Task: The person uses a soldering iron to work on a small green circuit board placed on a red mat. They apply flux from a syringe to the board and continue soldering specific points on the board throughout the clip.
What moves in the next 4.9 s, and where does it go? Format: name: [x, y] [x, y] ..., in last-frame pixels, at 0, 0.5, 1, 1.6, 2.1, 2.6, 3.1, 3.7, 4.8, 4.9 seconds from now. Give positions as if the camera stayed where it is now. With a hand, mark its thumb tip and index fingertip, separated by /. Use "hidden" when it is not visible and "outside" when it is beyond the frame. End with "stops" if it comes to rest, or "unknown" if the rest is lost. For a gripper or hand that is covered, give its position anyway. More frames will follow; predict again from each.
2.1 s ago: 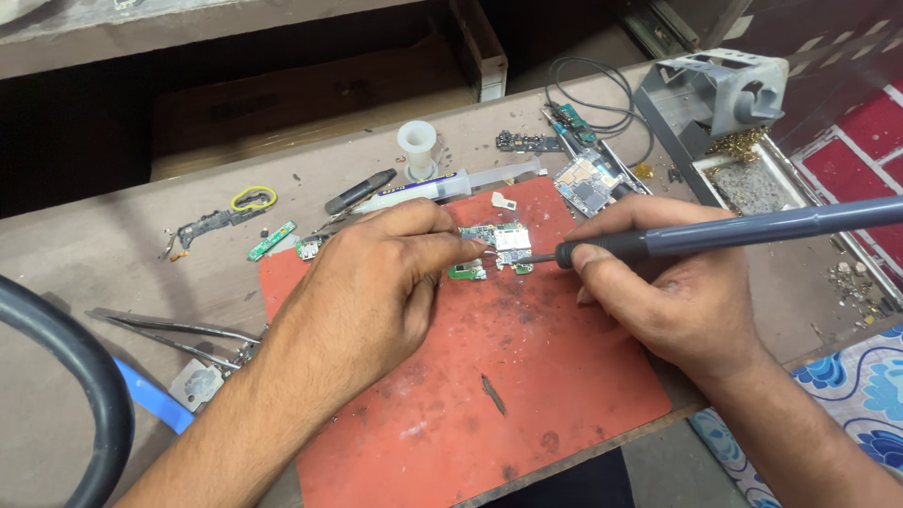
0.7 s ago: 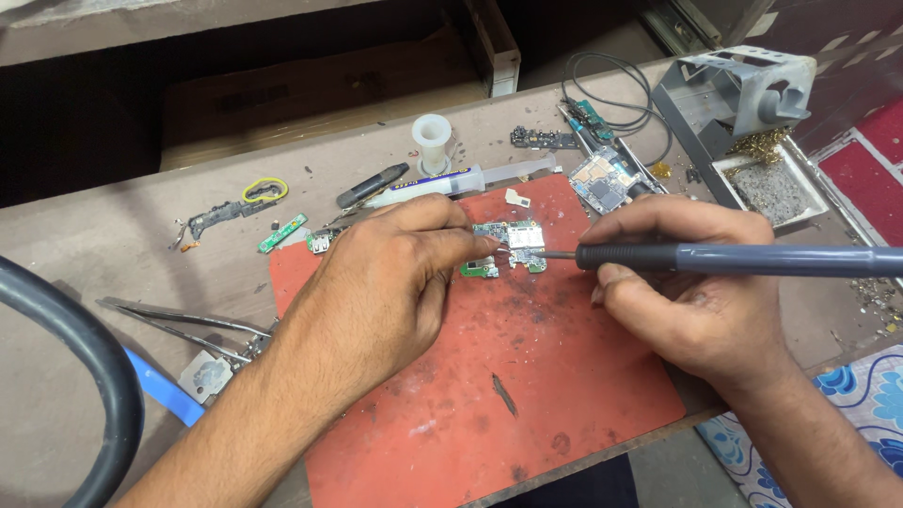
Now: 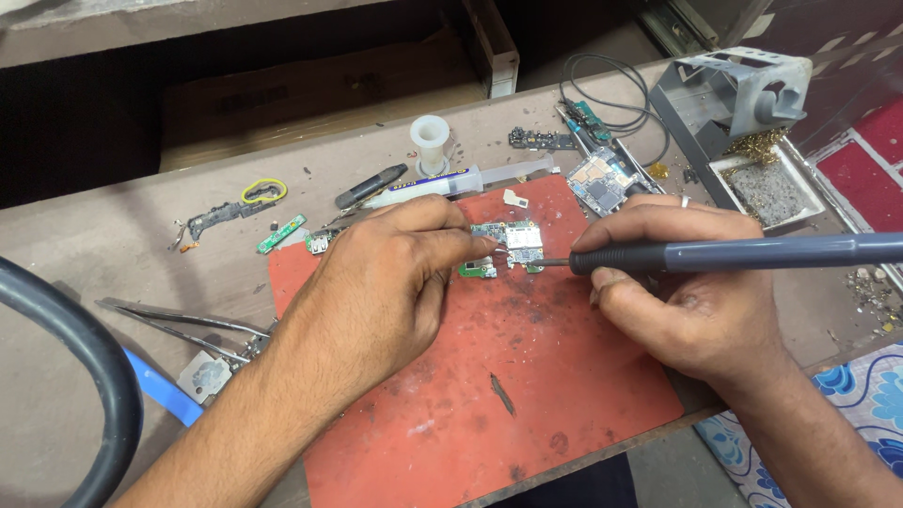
blue-grey soldering iron: [717, 255] [715, 255] [720, 231] [710, 217] [714, 246] stops
right hand: [609, 277]/[587, 255] [608, 278]/[586, 254] [603, 250]/[594, 231] [586, 243]/[586, 244] [593, 266]/[583, 247] stops

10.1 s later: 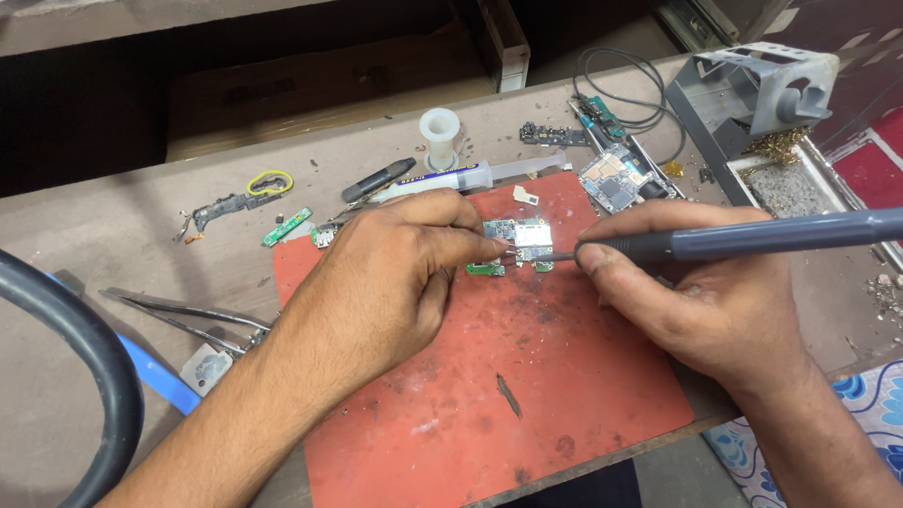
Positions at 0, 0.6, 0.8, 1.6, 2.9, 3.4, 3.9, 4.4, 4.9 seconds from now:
blue-grey soldering iron: [720, 241] [710, 255] [709, 255] [713, 253] [718, 263] [712, 273] [713, 272] [713, 268] [724, 251]
right hand: [595, 257]/[588, 246] [585, 269]/[580, 251] [583, 269]/[578, 251] [584, 269]/[576, 251] [586, 277]/[574, 254] [585, 284]/[575, 257] [584, 286]/[574, 261] [585, 281]/[575, 259] [596, 261]/[590, 250]

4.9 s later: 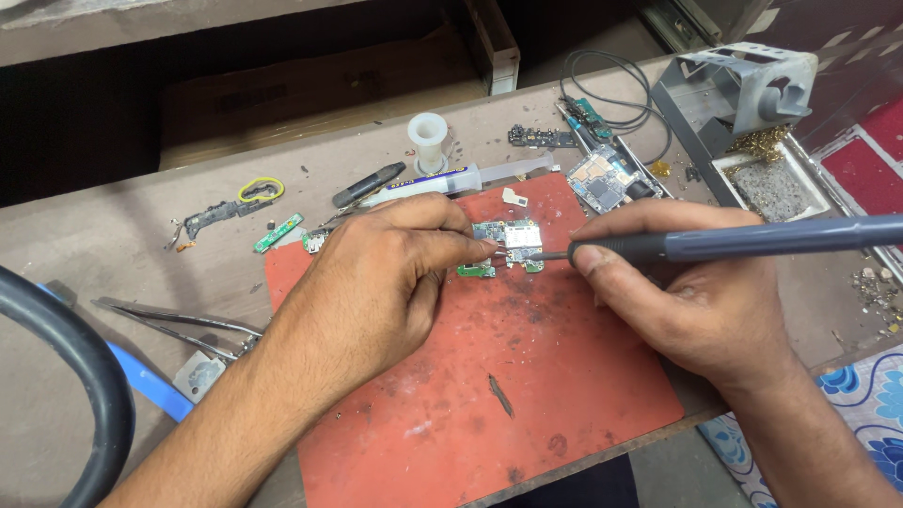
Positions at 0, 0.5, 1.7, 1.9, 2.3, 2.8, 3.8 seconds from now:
blue-grey soldering iron: [714, 243] [712, 243] [719, 237] [715, 236] [706, 236] [721, 230] [720, 216]
right hand: [589, 255]/[582, 244] [588, 257]/[582, 247] [601, 244]/[595, 234] [597, 245]/[591, 234] [585, 249]/[580, 233] [602, 240]/[598, 228] [610, 228]/[601, 224]

